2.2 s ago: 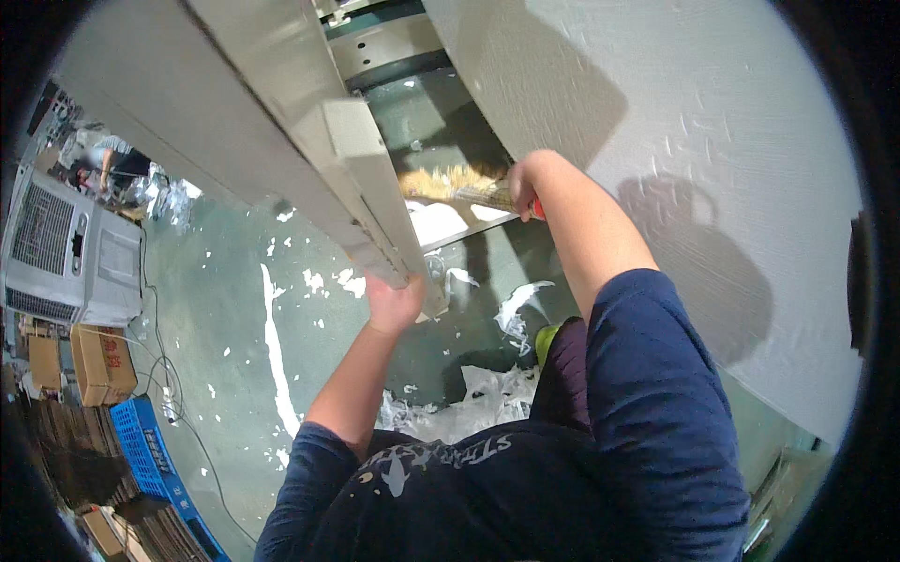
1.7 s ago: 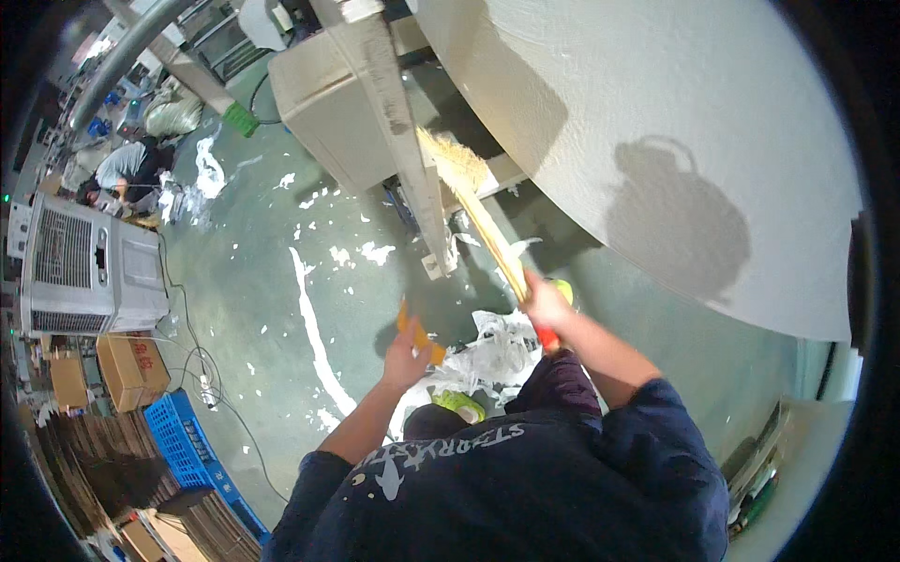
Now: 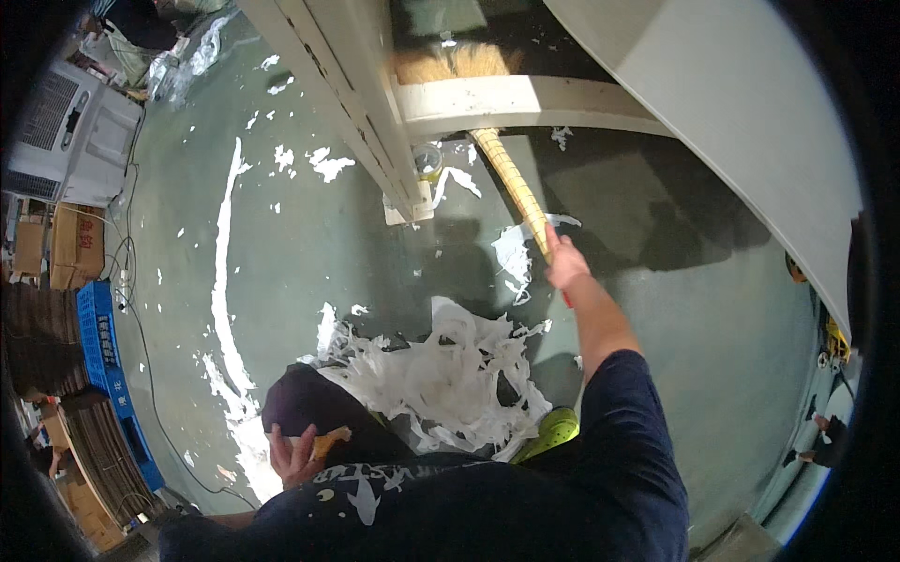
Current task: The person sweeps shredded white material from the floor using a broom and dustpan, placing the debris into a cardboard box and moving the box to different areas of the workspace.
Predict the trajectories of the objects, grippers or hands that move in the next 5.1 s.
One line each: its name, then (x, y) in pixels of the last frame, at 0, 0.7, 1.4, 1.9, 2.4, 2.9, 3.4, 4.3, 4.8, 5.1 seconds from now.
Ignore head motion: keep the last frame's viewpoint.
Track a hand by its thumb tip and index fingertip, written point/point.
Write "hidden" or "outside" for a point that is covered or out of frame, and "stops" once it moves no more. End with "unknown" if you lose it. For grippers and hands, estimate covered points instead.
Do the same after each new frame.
straw broom with red handle tip: (495, 152) (633, 386) (556, 257) (686, 338) (657, 399) (653, 486) (665, 385) (703, 398) (522, 217) (619, 356)
small orange utility knife: (329, 441) (287, 479) (324, 540) (328, 524) (52, 237) hidden hidden hidden hidden (150, 390)
left hand: (320, 450)/(307, 432) (293, 516)/(293, 489) outside/(326, 549) (335, 558)/(336, 533) (78, 309)/(64, 223) unknown
right hand: (558, 274)/(557, 228) (707, 542)/(713, 494) (629, 431)/(635, 380) (682, 552)/(717, 487) (641, 533)/(665, 489) outside outside/(671, 534) outside/(699, 531) (573, 388)/(582, 361) (659, 509)/(672, 480)

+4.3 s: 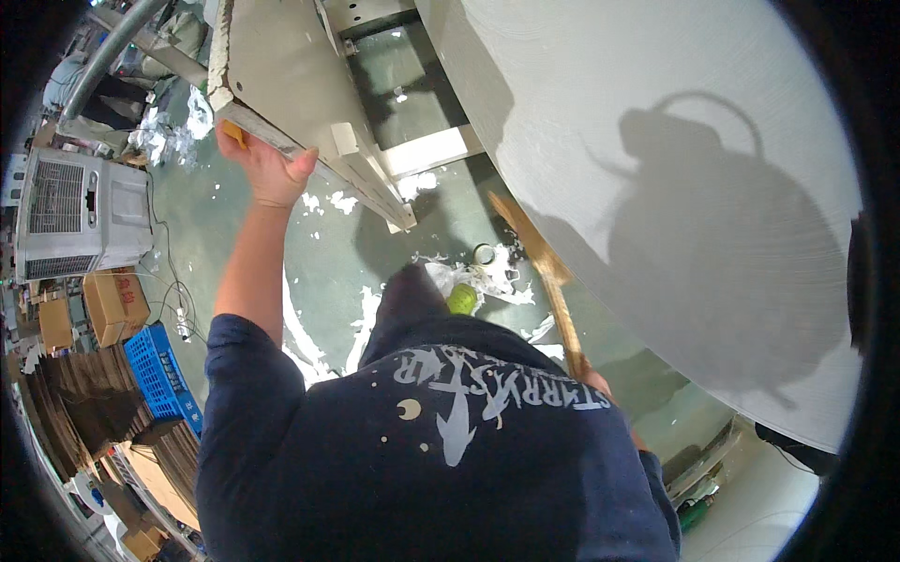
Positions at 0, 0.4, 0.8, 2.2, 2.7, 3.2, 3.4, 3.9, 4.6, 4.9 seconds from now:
straw broom with red handle tip: (553, 285) (457, 228) (508, 274) (490, 388) (434, 312) (408, 421) (465, 438) (384, 425) (231, 305) (201, 247)
open cardboard box with red print: hidden hidden hidden outside (453, 553) outside outside outside (343, 508) (313, 495)
small orange utility knife: (233, 132) (252, 181) (317, 338) (470, 415) (397, 427) (331, 433) (306, 420) (249, 386) (188, 340) (203, 314)
left hand: (321, 151)/(240, 109) (301, 219)/(263, 176) (335, 362)/(329, 344) (470, 413)/(464, 409) (408, 352)/(415, 320) (321, 442)/(345, 411) (406, 447)/(437, 425) (308, 423)/(341, 410) (182, 343)/(194, 321) (174, 302)/(177, 269)
right hand: (578, 385)/(584, 353) (490, 289)/(495, 279) (552, 340)/(558, 327) (437, 435)/(452, 420) (430, 543)/(433, 543) (438, 548)/(444, 559) (436, 549)/(451, 556) (418, 552)/(435, 553) (316, 495)/(325, 493) (298, 477)/(303, 474)

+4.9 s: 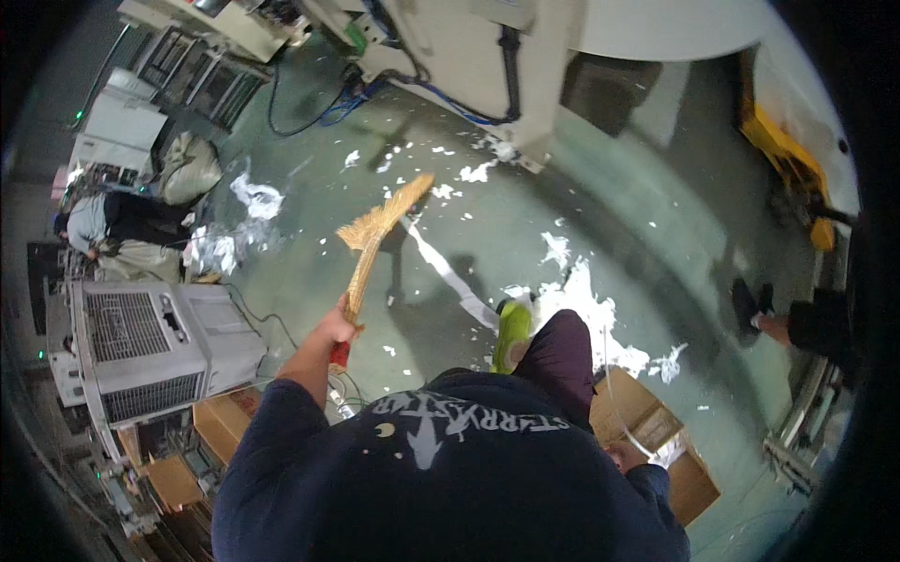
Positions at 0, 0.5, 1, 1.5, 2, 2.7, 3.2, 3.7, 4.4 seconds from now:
straw broom with red handle tip: (371, 249) (325, 199) (438, 171) (504, 296) (478, 308) (492, 385) (481, 405) (635, 373) (655, 401)
open cardboard box with red print: (650, 443) (625, 381) (625, 381) (639, 461) (650, 492) (496, 548) (411, 490) (410, 506) (403, 487)
small orange utility knife: (411, 318) (421, 261) (429, 216) (415, 269) (396, 345) (504, 426) (440, 403) (583, 358) (638, 349)
left hand: (356, 334)/(343, 297) (333, 229)/(335, 232) (418, 220)/(420, 196) (425, 342)/(446, 312) (379, 348)/(407, 312) (506, 416)/(503, 430) (429, 395)/(445, 387) (583, 355)/(620, 343) (641, 331)/(659, 353)
right hand: (606, 455)/(606, 450) (562, 291)/(562, 280) (490, 391)/(499, 392) (597, 474)/(616, 487) (617, 506)/(623, 508) outside (330, 456)/(343, 466) (387, 555)/(384, 548) outside

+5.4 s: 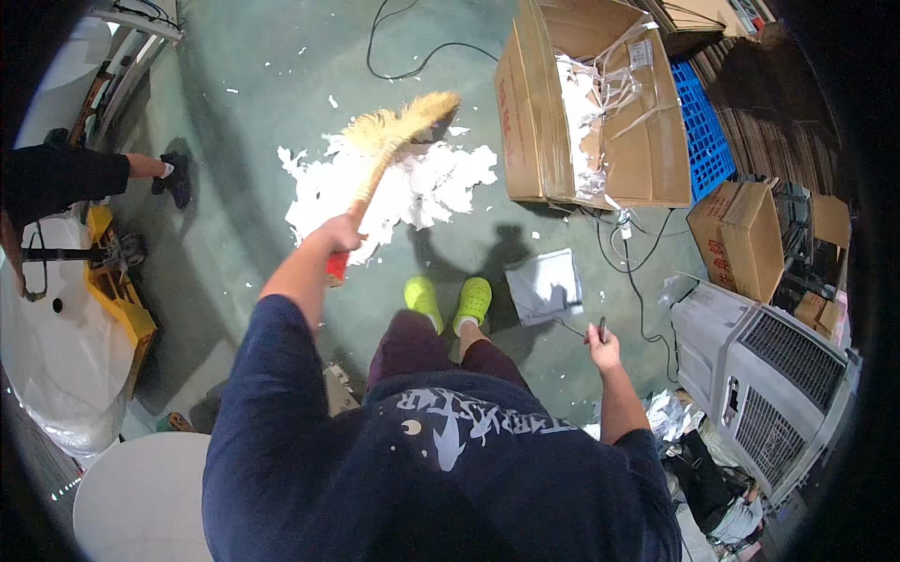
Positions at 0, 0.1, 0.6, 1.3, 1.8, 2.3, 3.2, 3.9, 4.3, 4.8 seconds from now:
straw broom with red handle tip: (375, 171) (394, 199) (252, 249) (366, 284) (403, 338) (496, 533) (434, 466) (276, 251) (377, 245) (323, 161)
long-handled metal dustpan: (546, 287) (535, 270) (484, 254) (412, 200) (441, 225) (742, 527) (726, 207) (716, 259) (590, 360) (542, 320)
small orange utility knife: hidden hidden hidden (394, 354) (431, 419) outside (415, 546) (294, 331) (376, 331) (341, 204)
pile of shredded white material: (394, 185) (394, 185) (394, 185) (394, 185) (420, 233) (656, 300) (631, 145) (593, 130) stops
left hand: (358, 247)/(356, 225) (372, 271)/(372, 247) (255, 334)/(243, 292) (378, 365)/(364, 322) (412, 442)/(400, 393) outside/(452, 543) outside/(377, 478) (278, 361)/(271, 298) (368, 337)/(363, 299) (342, 202)/(323, 178)
right hand: (590, 326)/(588, 338) (577, 317)/(579, 324) (522, 271)/(529, 270) (409, 214)/(411, 211) (393, 254)/(390, 247) unknown

